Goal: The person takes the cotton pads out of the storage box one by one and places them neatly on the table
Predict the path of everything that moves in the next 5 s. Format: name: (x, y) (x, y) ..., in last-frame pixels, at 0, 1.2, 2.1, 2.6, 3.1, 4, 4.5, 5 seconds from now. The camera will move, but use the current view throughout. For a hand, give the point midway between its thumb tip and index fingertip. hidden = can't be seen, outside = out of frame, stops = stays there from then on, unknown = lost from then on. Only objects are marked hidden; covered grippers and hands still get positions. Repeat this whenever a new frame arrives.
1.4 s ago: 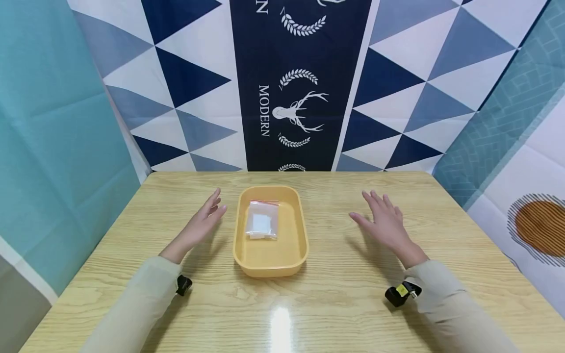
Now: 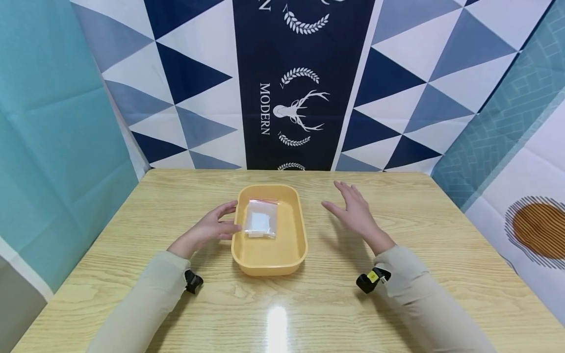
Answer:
cotton pad in clear zip bag: (260, 220) (260, 220) (260, 220) (260, 220) (260, 220) (260, 220) (258, 215) (257, 202)
right hand: (338, 191) (310, 179) (287, 174) (271, 182) (262, 196) (265, 221) (266, 217) (265, 204)

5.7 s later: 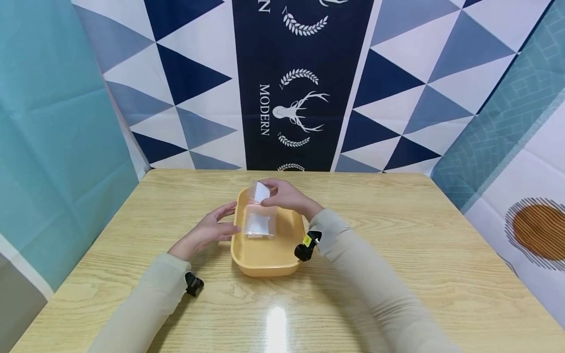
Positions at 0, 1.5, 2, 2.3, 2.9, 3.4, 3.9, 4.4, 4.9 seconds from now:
cotton pad in clear zip bag: (260, 192) (308, 201) (325, 203) (326, 202) (323, 204) (320, 210) (316, 220) (317, 224) (314, 219)
right hand: (268, 193) (316, 202) (333, 204) (335, 204) (333, 206) (329, 211) (326, 219) (329, 211) (330, 203)

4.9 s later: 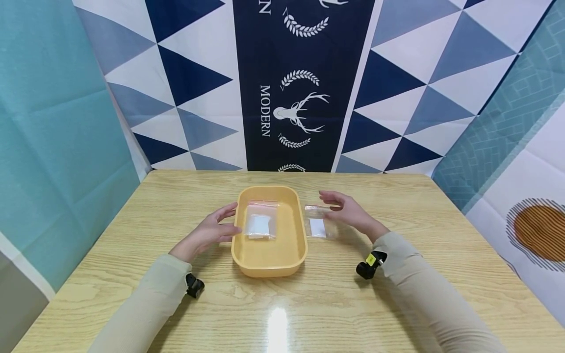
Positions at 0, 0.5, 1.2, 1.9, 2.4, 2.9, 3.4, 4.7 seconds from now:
right hand: (331, 203) (323, 194) (309, 187) (295, 182) (283, 178) (271, 181) (267, 190) (263, 219)

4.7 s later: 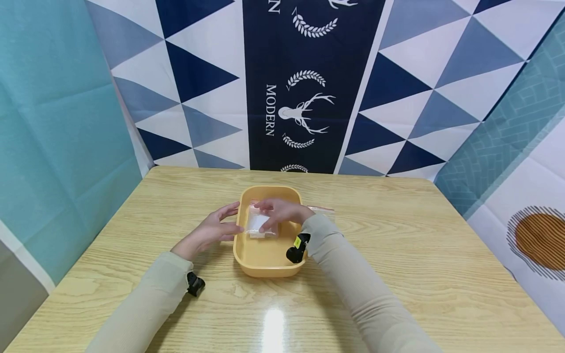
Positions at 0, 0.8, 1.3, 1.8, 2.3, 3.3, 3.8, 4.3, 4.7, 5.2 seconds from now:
cotton pad in clear zip bag: (260, 222) (261, 216) (263, 207) (266, 200) (280, 203) (330, 222) (348, 233) (362, 228) (359, 222) (355, 227)
right hand: (266, 219) (270, 219) (269, 209) (272, 202) (285, 204) (336, 224) (355, 235) (368, 228) (366, 222) (361, 228)

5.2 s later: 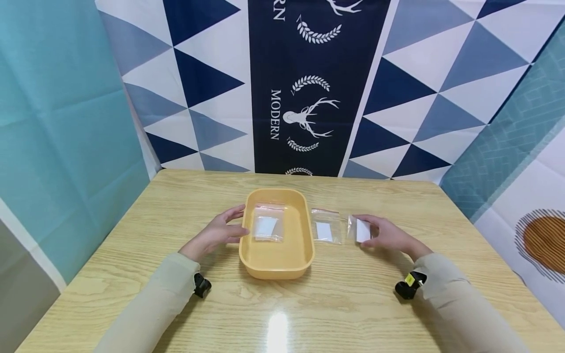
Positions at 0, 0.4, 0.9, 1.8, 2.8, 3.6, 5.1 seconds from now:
cotton pad in clear zip bag: (360, 229) (365, 218) (358, 233) stops
right hand: (365, 231) (372, 218) (364, 235) (368, 235) (350, 201) (326, 189) (273, 184)

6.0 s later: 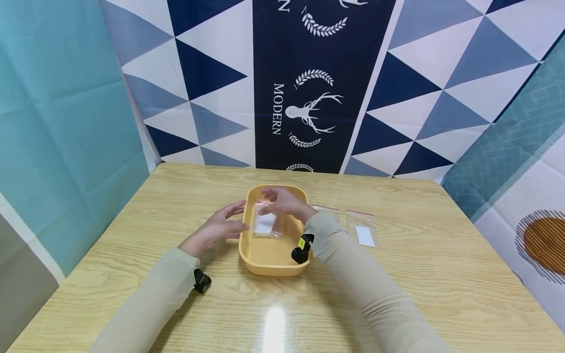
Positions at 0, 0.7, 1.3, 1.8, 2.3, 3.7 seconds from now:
cotton pad in clear zip bag: (267, 222) (267, 222) (267, 220) (267, 212) (269, 204) (298, 203)
right hand: (269, 203) (274, 221) (276, 221) (275, 213) (276, 206) (307, 205)

